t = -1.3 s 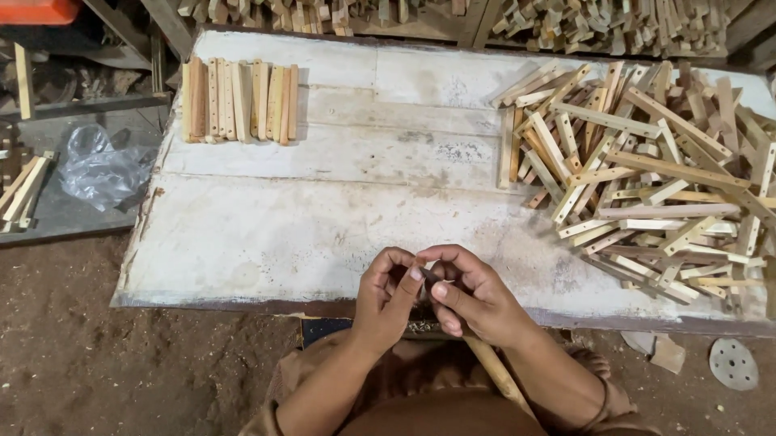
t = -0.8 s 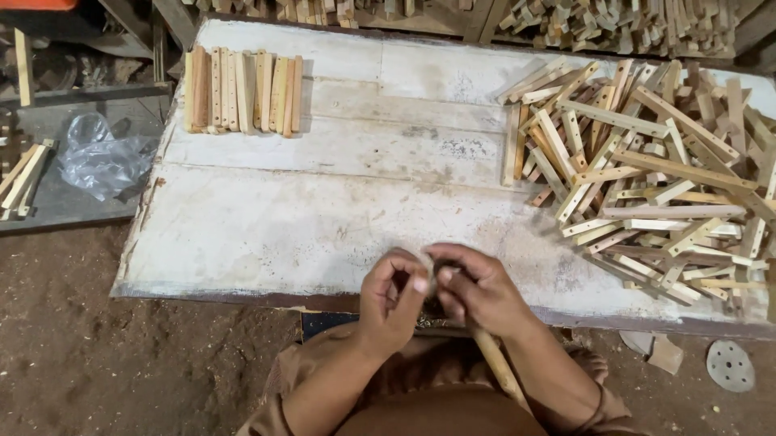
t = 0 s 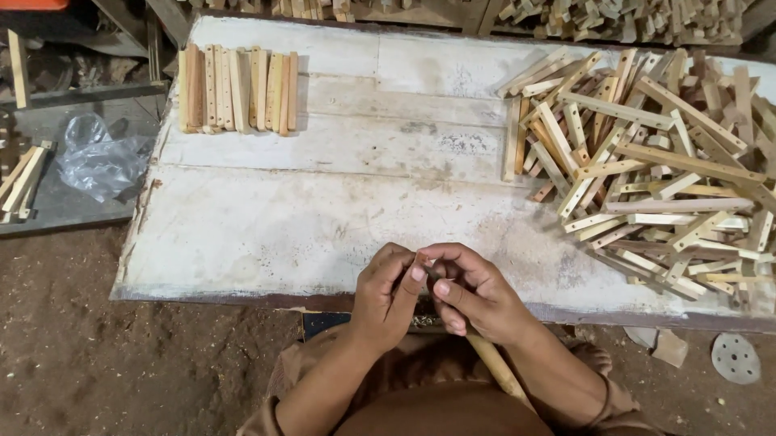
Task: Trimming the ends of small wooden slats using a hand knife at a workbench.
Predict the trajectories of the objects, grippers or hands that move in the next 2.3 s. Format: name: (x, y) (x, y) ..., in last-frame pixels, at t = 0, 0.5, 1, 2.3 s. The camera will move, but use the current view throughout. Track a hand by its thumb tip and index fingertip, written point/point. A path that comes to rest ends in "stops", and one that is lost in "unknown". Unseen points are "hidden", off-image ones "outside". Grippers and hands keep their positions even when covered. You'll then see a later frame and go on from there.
left hand: (419, 261)/(431, 271) (421, 265)/(427, 275) (412, 264)/(420, 265) (422, 268)/(419, 281)

